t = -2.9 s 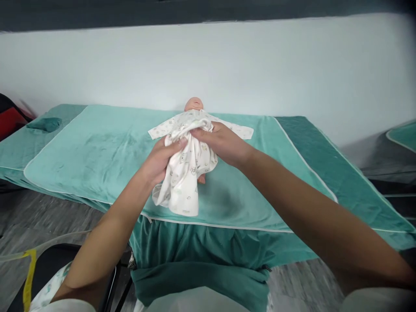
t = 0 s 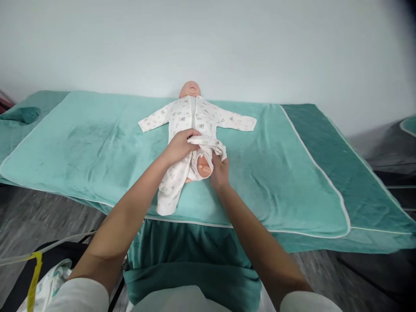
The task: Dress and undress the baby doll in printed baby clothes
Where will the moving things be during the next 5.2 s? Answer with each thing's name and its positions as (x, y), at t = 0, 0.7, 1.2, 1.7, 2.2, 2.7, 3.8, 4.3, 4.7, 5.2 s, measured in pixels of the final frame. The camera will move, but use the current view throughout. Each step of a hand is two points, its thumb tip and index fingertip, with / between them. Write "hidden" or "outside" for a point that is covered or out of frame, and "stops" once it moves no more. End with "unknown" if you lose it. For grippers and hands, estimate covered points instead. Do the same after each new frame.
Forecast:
white printed baby pants: (188, 166) (181, 165) (185, 163) (181, 168) (189, 165) (187, 162) (192, 162) (193, 181) (191, 182) (189, 178)
left hand: (198, 148)/(202, 140) (185, 130)/(185, 137) (181, 141)/(180, 143) (177, 141)/(180, 146) (185, 146)/(185, 147) (184, 147)/(185, 145) (190, 153)/(186, 150) (184, 180)/(183, 173) (177, 186)/(178, 184) (173, 176)/(176, 177)
right hand: (211, 148)/(208, 144) (181, 139)/(187, 146) (191, 131)/(189, 136) (186, 162)/(181, 156) (185, 137)/(187, 140) (186, 141)/(184, 141) (185, 149)/(185, 145) (184, 170)/(184, 164) (180, 170)/(185, 167) (177, 168)/(190, 163)

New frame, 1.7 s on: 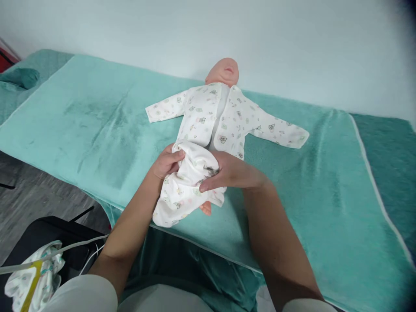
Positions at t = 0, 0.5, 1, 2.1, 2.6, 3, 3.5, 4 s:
white printed baby pants: (187, 182) (197, 180) (196, 175) (203, 177) (198, 201) (195, 199) (194, 194) (191, 187)
left hand: (187, 152)/(191, 153) (197, 163)/(198, 159) (196, 163)/(198, 154) (203, 175)/(198, 163) (186, 216)/(187, 198) (176, 213)/(179, 204) (173, 199)/(177, 195) (171, 167)/(170, 168)
right hand: (195, 189)/(189, 172) (201, 150)/(203, 150) (201, 155)/(198, 151) (197, 167)/(198, 158) (190, 191)/(192, 181) (184, 186)/(191, 182) (181, 186)/(199, 182) (185, 184)/(183, 171)

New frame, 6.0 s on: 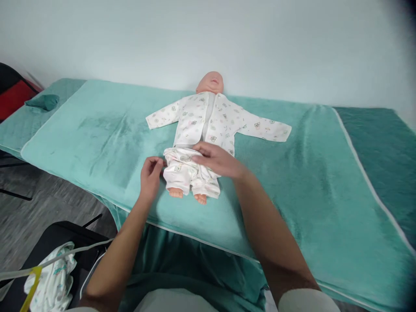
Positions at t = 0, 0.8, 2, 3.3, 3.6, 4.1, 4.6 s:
white printed baby pants: (189, 172) (195, 175) (193, 179) (199, 163) (199, 161) (200, 163) (200, 165)
white printed baby jacket: (207, 121) (206, 119) (240, 120) stops
left hand: (162, 161)/(162, 163) (186, 141)/(186, 142) (178, 167)/(175, 166) (180, 152)/(184, 139) (182, 153)/(186, 144) (179, 147)/(177, 142) (177, 145)/(181, 139)
right hand: (189, 157)/(188, 156) (209, 142)/(211, 146) (214, 164)/(220, 164) (217, 155)/(218, 151) (213, 149)/(217, 145) (217, 144)/(216, 140) (224, 141)/(225, 138)

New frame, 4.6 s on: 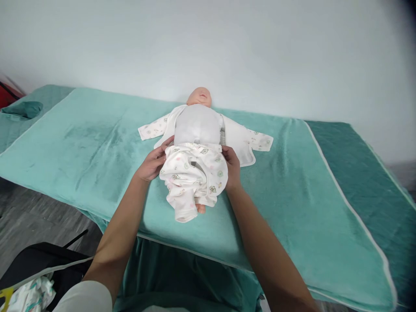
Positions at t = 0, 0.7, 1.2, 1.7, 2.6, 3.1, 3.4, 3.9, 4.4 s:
white printed baby pants: (194, 176) (194, 178) (193, 175) (192, 170) (192, 167) (192, 167) (192, 166) (193, 164) (193, 161)
left hand: (170, 158)/(174, 151) (172, 157)/(173, 155) (174, 143)/(171, 146) (181, 135)/(177, 134) (186, 122)/(182, 123) (185, 117)/(182, 123) (182, 113)/(179, 118) (180, 116)/(181, 115) (175, 130)/(181, 124)
right hand: (215, 153)/(216, 150) (219, 152)/(218, 146) (220, 145)/(217, 142) (214, 135)/(215, 137) (206, 123)/(211, 127) (204, 123)/(208, 128) (206, 115)/(209, 121) (207, 115)/(208, 114) (216, 126)/(213, 126)

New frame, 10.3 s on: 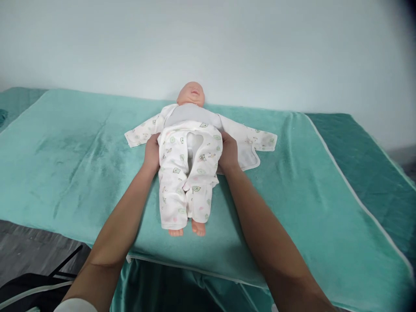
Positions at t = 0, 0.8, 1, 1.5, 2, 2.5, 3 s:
left hand: (170, 143)/(169, 138) (181, 133)/(175, 132) (182, 133)/(173, 132) (178, 110)/(171, 116) (178, 115)/(174, 122) (173, 108)/(172, 113) (172, 120)/(179, 113)
right hand: (208, 138)/(209, 138) (198, 139)/(204, 135) (198, 134)/(203, 133) (195, 114)/(199, 117) (194, 116)/(202, 123) (199, 107)/(206, 114) (202, 116)/(198, 117)

